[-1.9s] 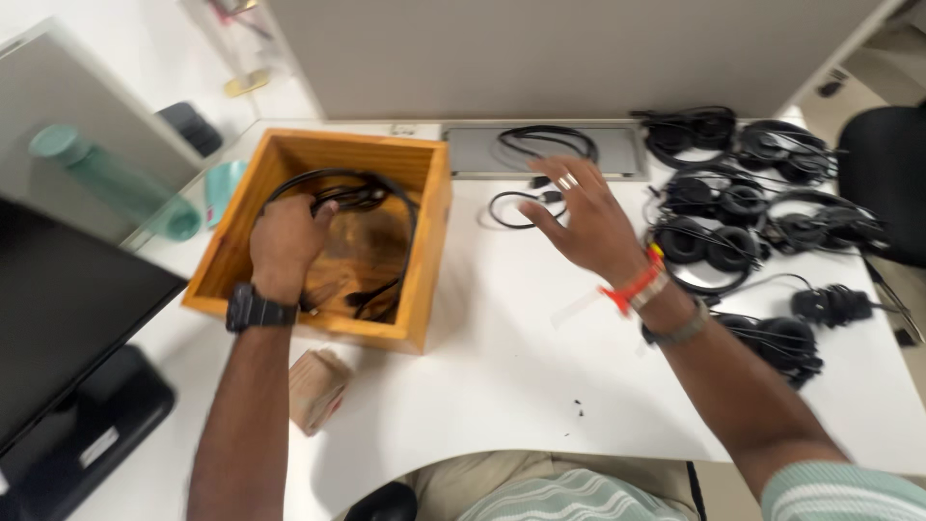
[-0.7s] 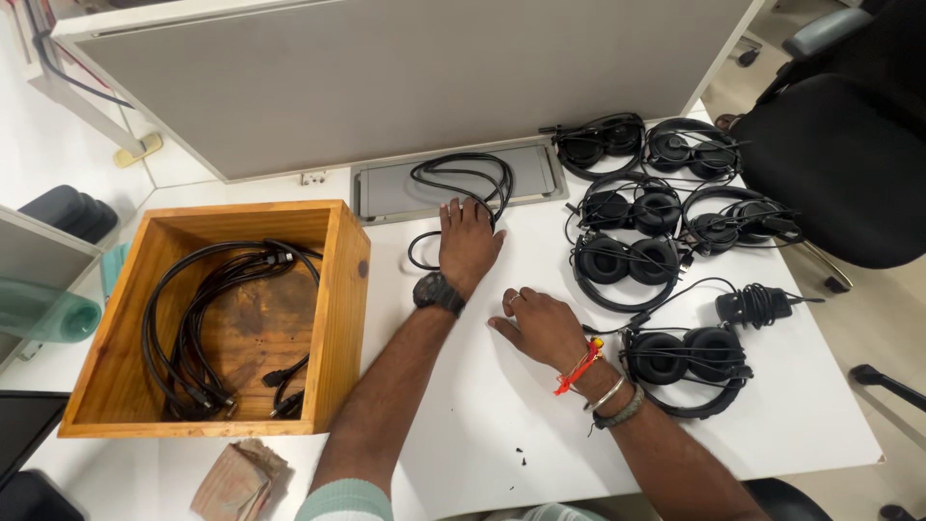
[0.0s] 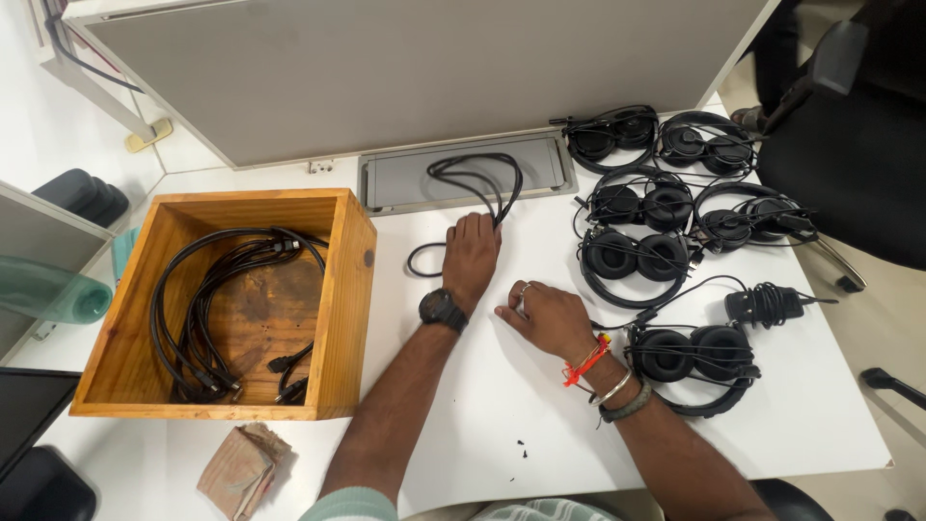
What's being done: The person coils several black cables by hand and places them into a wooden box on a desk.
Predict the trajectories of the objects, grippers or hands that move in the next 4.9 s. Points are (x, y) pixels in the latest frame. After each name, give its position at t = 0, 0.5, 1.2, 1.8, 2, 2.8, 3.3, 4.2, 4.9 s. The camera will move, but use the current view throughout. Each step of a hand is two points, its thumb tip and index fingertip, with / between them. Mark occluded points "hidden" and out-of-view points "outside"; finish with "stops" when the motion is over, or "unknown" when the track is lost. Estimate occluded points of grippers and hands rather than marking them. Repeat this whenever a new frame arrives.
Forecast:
black cable: (475, 207) (514, 289) (511, 193) (491, 272) (482, 272) (474, 273) stops
left hand: (499, 230)/(489, 230) (519, 308)/(508, 301) (452, 295)/(449, 277) (444, 268)/(471, 264) (450, 269)/(468, 260) (457, 285)/(482, 293) (444, 285)/(467, 290) (463, 294)/(475, 296) (460, 292)/(472, 295)
right hand: (498, 312)/(518, 309) (530, 281)/(515, 274) (544, 291)/(535, 277) (491, 316)/(486, 308) (475, 348)/(488, 316) (471, 334)/(474, 302) (487, 326)/(485, 300) (480, 332)/(475, 301) (472, 336)/(471, 308)

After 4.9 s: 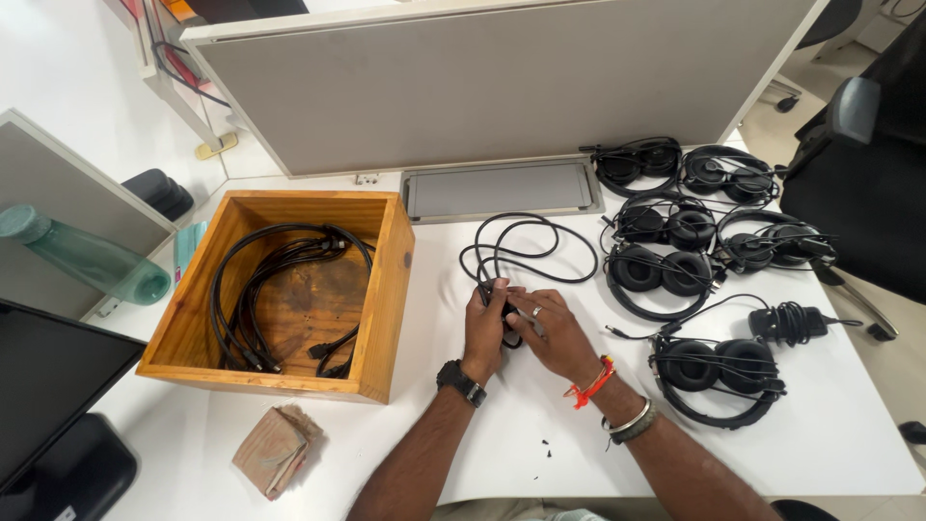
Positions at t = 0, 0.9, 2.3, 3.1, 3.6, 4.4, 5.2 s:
black cable: (514, 260) (545, 284) (505, 274) (552, 272) (554, 267) (556, 283) (560, 253)
left hand: (500, 281)/(510, 286) (517, 321)/(513, 345) (492, 276)/(510, 297) (548, 301)/(554, 328) (545, 320)/(555, 346) (554, 353)/(560, 369) (544, 325)/(555, 317)
right hand: (510, 321)/(510, 296) (557, 291)/(556, 277) (528, 275)/(524, 232) (554, 183)/(539, 185) (547, 163)/(539, 149) (552, 163)/(559, 178) (553, 194)/(548, 203)

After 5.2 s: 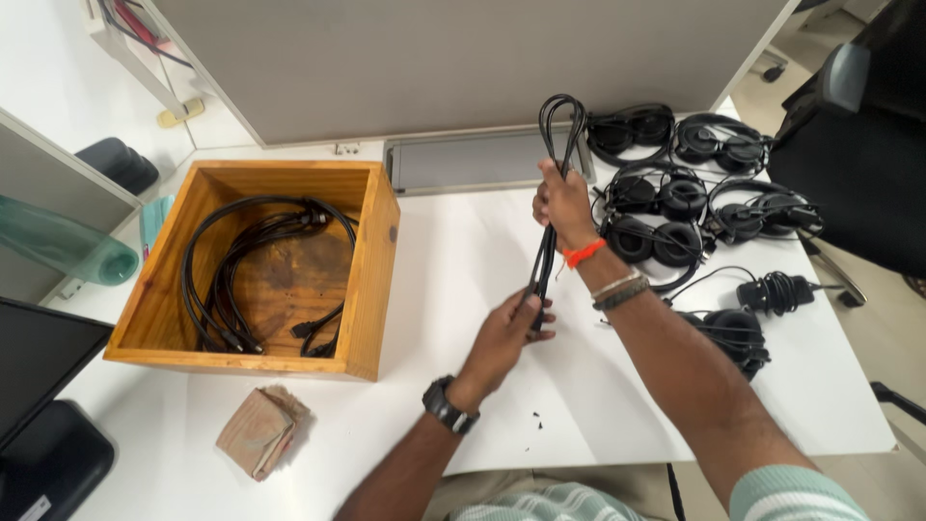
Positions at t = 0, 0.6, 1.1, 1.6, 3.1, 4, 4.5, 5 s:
black cable: (551, 224) (548, 197) (546, 178) (519, 190) (518, 225) (534, 216) (549, 218) (539, 246)
left hand: (535, 299)/(546, 291) (519, 244)/(549, 247) (538, 242)/(555, 245) (516, 237)/(526, 246) (514, 296)/(464, 253) (502, 274)/(516, 292) (509, 306)/(509, 293) (542, 335)/(536, 360)
right hand: (545, 163)/(539, 172) (542, 137)/(536, 140) (543, 117)/(524, 113) (520, 168)/(513, 179) (498, 214)/(493, 234) (521, 190)/(507, 210) (561, 139)/(564, 146) (571, 138)/(551, 165)

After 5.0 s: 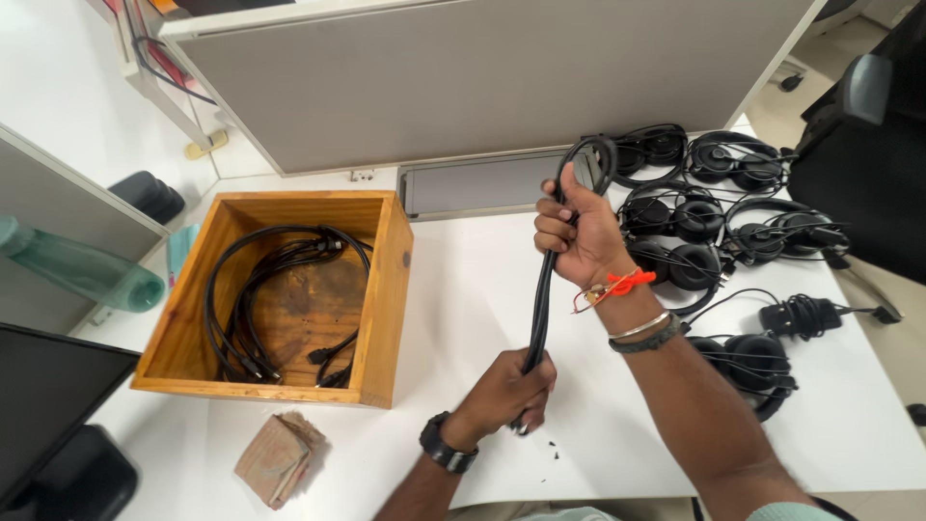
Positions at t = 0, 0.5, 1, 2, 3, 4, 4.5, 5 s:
black cable: (547, 272) (532, 284) (533, 278) (545, 274) (531, 254) (567, 275) (536, 254) (537, 264)
left hand: (553, 361)/(549, 386) (545, 341)/(543, 344) (513, 313)/(503, 325) (538, 317)/(546, 327) (519, 274)/(526, 313) (560, 332)/(557, 352) (557, 347)/(544, 346) (539, 325)/(543, 340)
right hand: (575, 166)/(556, 192) (561, 195)/(542, 221) (552, 195)/(543, 198) (628, 177)/(554, 190) (566, 177)/(513, 194) (613, 172)/(584, 194) (552, 218)/(531, 243) (555, 212)/(530, 230)

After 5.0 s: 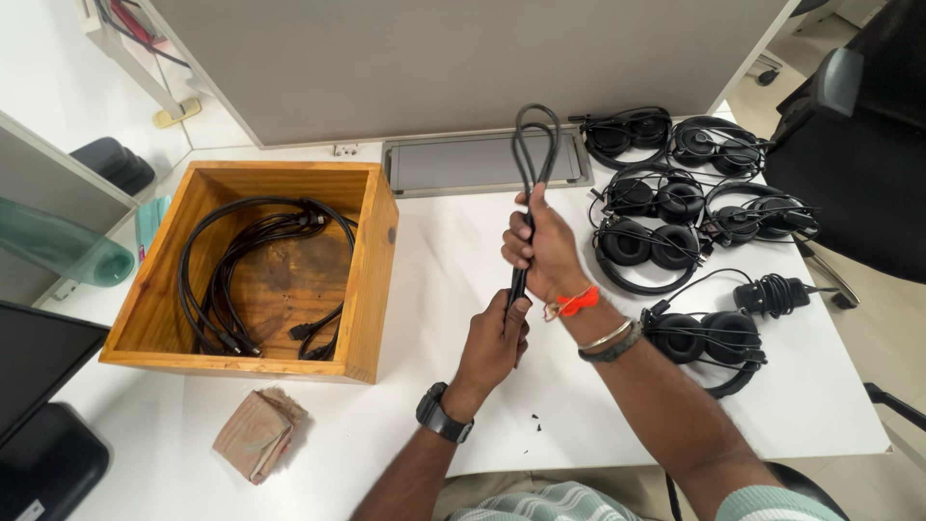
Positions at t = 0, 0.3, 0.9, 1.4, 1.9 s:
black cable: (525, 239) (536, 252) (541, 247) (547, 233) (492, 163)
left hand: (525, 299)/(527, 315) (515, 307)/(535, 331) (526, 316)/(557, 328) (543, 298)/(541, 310) (450, 227)/(475, 238)
right hand: (545, 186)/(519, 204) (564, 153)/(540, 169) (579, 137)/(552, 153) (591, 120)/(577, 138) (631, 118)/(605, 129)

